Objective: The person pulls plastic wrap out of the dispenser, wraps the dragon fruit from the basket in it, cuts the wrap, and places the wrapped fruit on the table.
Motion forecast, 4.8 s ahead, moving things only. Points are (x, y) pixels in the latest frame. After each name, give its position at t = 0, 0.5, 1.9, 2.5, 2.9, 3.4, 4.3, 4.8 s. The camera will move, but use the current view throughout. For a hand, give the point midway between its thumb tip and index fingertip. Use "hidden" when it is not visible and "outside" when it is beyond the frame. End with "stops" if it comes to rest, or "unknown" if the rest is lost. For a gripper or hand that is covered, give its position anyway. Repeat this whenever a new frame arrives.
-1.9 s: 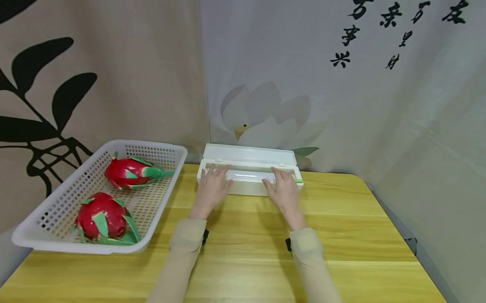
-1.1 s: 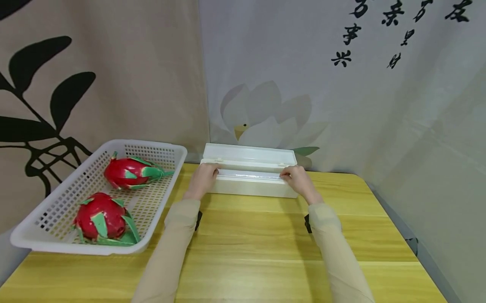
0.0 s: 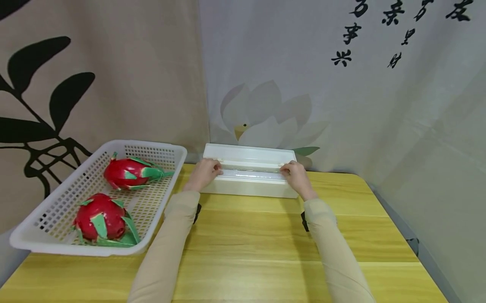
clear plastic wrap sheet: (251, 172) (251, 170) (251, 167) (252, 165) (252, 164) (253, 162) (254, 159) (255, 157)
left hand: (217, 170) (214, 170) (213, 158) (213, 153) (213, 151) (214, 147) (214, 141) (214, 137)
right hand: (276, 171) (277, 171) (281, 163) (283, 158) (284, 156) (286, 153) (290, 147) (292, 144)

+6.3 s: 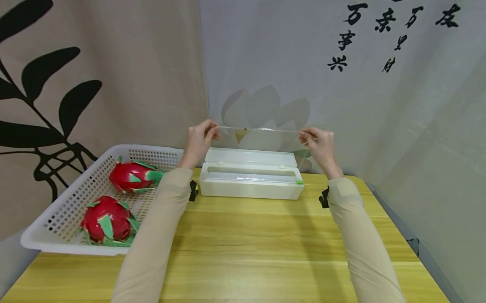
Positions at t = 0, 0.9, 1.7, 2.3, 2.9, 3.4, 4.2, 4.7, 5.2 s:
clear plastic wrap sheet: (256, 152) (257, 148) (258, 144) (259, 142) (260, 138) (261, 136) (261, 133) (262, 132) (263, 146)
left hand: (215, 128) (214, 119) (213, 111) (212, 105) (211, 100) (211, 95) (208, 89) (209, 86) (205, 113)
right hand: (295, 132) (300, 124) (304, 116) (308, 111) (313, 106) (316, 100) (321, 94) (324, 92) (332, 126)

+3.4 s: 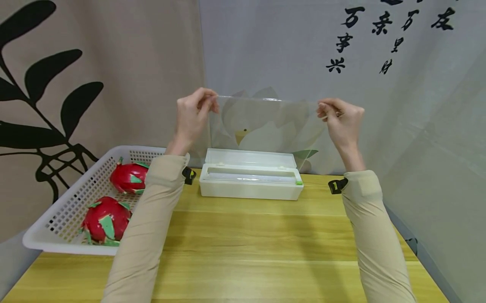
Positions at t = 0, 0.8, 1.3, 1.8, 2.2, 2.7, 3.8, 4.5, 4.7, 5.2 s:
clear plastic wrap sheet: (260, 136) (261, 133) (262, 132) (263, 146) (264, 173) (258, 206) (254, 244) stops
left hand: (212, 96) (209, 90) (209, 88) (206, 114) (203, 158) (195, 224) outside outside (206, 299) (209, 295)
right hand: (315, 101) (319, 95) (322, 93) (330, 127) (336, 182) (331, 243) (308, 301) outside outside outside

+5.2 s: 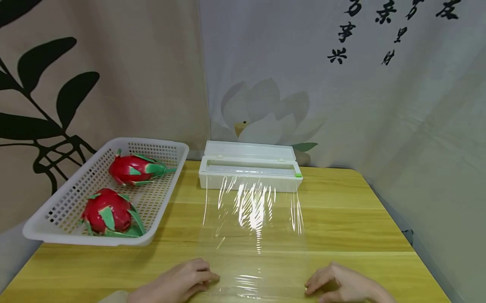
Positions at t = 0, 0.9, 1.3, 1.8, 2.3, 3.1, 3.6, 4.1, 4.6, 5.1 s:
red dragon fruit: (110, 214) (110, 214) (110, 214) (110, 214) (110, 214) hidden hidden hidden (122, 191) (153, 179)
left hand: (210, 285) (215, 289) (213, 288) (209, 285) (192, 247) unknown
right hand: (307, 296) (316, 274) (295, 270) (296, 273) (296, 273) (297, 274) (297, 275) (296, 274) (297, 276) (302, 279)

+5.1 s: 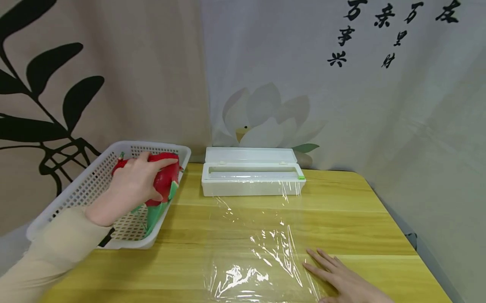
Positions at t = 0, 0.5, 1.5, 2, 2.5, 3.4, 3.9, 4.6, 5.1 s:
red dragon fruit: (156, 180) (200, 176) (267, 229) (267, 243) stops
left hand: (166, 180) (206, 184) (274, 239) (275, 249) (269, 248) (221, 263) (213, 294) (210, 302) (214, 278)

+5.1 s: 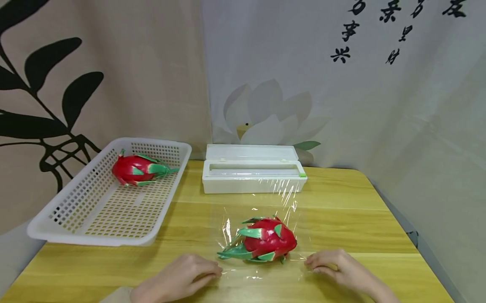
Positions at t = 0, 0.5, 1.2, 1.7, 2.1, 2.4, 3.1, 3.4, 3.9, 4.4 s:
clear plastic wrap sheet: (259, 232) (259, 223) (258, 217) (257, 217) (256, 217) (256, 217) (255, 211) (253, 208) (251, 201) (254, 199)
red dragon fruit: (266, 240) (265, 233) (262, 224) (261, 224) (260, 224) (260, 223) (257, 216) (254, 212) (252, 204) (253, 201)
left hand: (215, 276) (218, 246) (223, 221) (231, 228) (235, 238) (234, 237) (230, 224) (228, 216) (226, 202) (244, 194)
right hand: (306, 271) (302, 241) (292, 213) (282, 211) (272, 223) (271, 226) (266, 214) (263, 203) (260, 192) (260, 189)

